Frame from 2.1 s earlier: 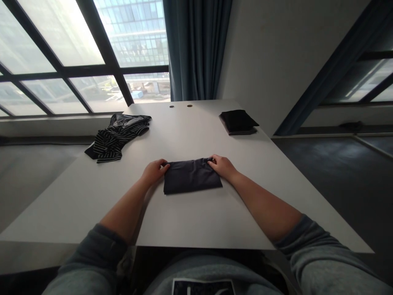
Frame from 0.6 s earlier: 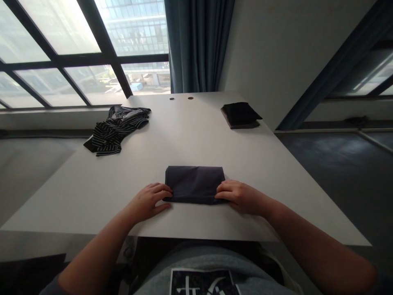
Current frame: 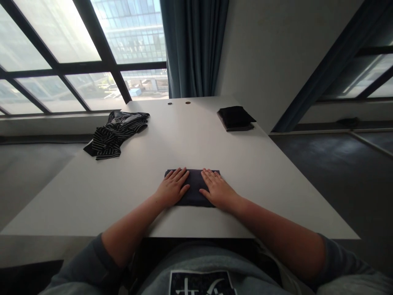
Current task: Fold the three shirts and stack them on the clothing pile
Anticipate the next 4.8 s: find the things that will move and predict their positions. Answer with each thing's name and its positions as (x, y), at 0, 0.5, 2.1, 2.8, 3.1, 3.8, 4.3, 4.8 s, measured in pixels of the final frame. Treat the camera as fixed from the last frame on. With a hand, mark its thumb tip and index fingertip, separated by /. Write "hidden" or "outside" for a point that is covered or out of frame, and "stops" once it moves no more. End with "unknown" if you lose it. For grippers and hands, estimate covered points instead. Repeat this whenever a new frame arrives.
folded dark gray shirt: (193, 187) (193, 188) (215, 148) (230, 124) (236, 113) stops
left hand: (188, 186)/(189, 173) (171, 175)/(170, 168) (168, 174)/(168, 175) (168, 174)/(169, 175) (169, 174)/(169, 175) (158, 166)/(160, 166) (114, 142)/(104, 137) (126, 137)/(124, 137)
right hand: (199, 190)/(198, 173) (210, 178)/(213, 170) (227, 138)/(222, 132) unknown

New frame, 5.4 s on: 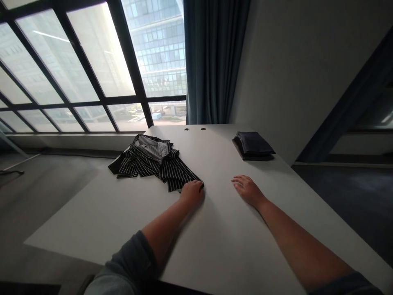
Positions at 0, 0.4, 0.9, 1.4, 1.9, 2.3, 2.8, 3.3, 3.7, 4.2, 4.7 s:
black shirt with white stripes: (161, 162) (168, 167) (169, 167) (178, 171) (190, 185) (191, 185) stops
left hand: (201, 190)/(203, 189) (174, 177)/(171, 173) (178, 176)/(177, 176) (192, 188)/(191, 190) (200, 208)/(198, 204) (190, 207)/(194, 205) (193, 199)/(195, 202) (198, 195)/(197, 196) stops
right hand: (235, 184)/(231, 182) (218, 192)/(213, 189) (217, 192)/(212, 192) (240, 190)/(236, 190) (254, 194)/(250, 198) (215, 196)/(210, 199) (206, 199)/(204, 202) (205, 195)/(202, 196) (204, 197)/(202, 194) (207, 194)/(206, 193) (205, 196)/(203, 195)

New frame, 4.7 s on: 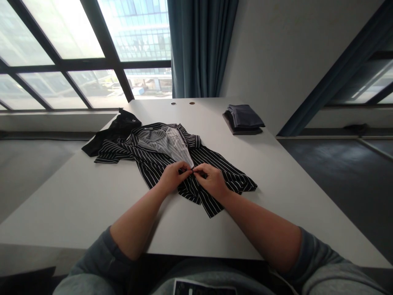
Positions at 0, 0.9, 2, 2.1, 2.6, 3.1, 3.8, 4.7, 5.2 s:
left hand: (190, 172)/(190, 171) (191, 173)/(191, 172) (190, 172)/(191, 170) (191, 172)/(191, 170) (191, 172)/(192, 171) (190, 172)/(191, 167) (191, 172)/(190, 173) (176, 164)/(176, 164) (179, 172)/(180, 172)
right hand: (196, 172)/(194, 171) (195, 173)/(193, 168) (194, 173)/(195, 170) (195, 172)/(195, 169) (194, 172)/(194, 171) (193, 173)/(192, 170) (192, 173)/(191, 169) (193, 176)/(194, 174) (189, 186)/(186, 187)

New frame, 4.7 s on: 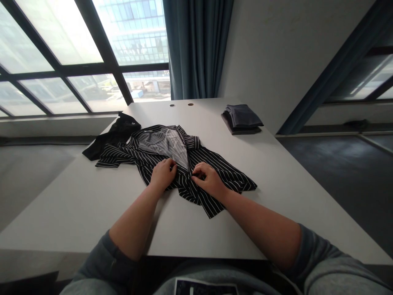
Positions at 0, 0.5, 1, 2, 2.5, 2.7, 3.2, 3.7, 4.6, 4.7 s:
left hand: (176, 166)/(176, 165) (179, 174)/(180, 173) (176, 169)/(177, 169) (177, 173)/(178, 172) (177, 167)/(177, 169) (177, 167)/(178, 167) (179, 166)/(178, 166) stops
right hand: (194, 177)/(194, 175) (190, 187)/(186, 188) (181, 169)/(183, 168) (185, 167)/(185, 169) (180, 168)/(179, 169) (181, 167)/(178, 166) (181, 167)/(180, 165) stops

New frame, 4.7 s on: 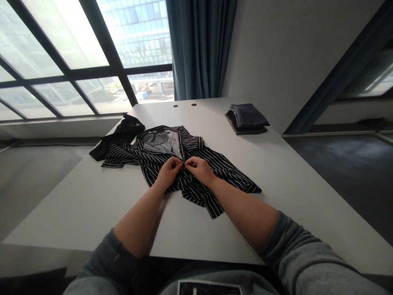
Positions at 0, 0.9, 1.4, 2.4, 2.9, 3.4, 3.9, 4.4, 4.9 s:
left hand: (183, 165)/(181, 164) (183, 167)/(182, 165) (174, 163)/(176, 159) (180, 165)/(179, 167) (176, 164)/(176, 165) (178, 163)/(179, 163) (183, 164)/(182, 164) stops

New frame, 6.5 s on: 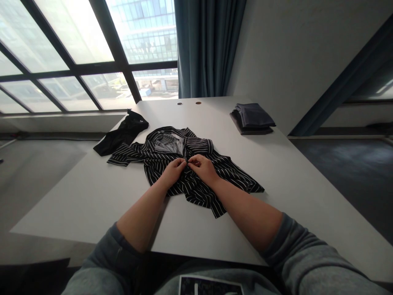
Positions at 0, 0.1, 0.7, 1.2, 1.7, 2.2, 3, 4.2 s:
left hand: (187, 162)/(187, 166) (187, 162)/(186, 166) (187, 163)/(185, 164) (185, 164)/(184, 163) (181, 160)/(176, 155) (184, 161)/(179, 161) (185, 165)/(184, 164) (182, 165)/(184, 167)

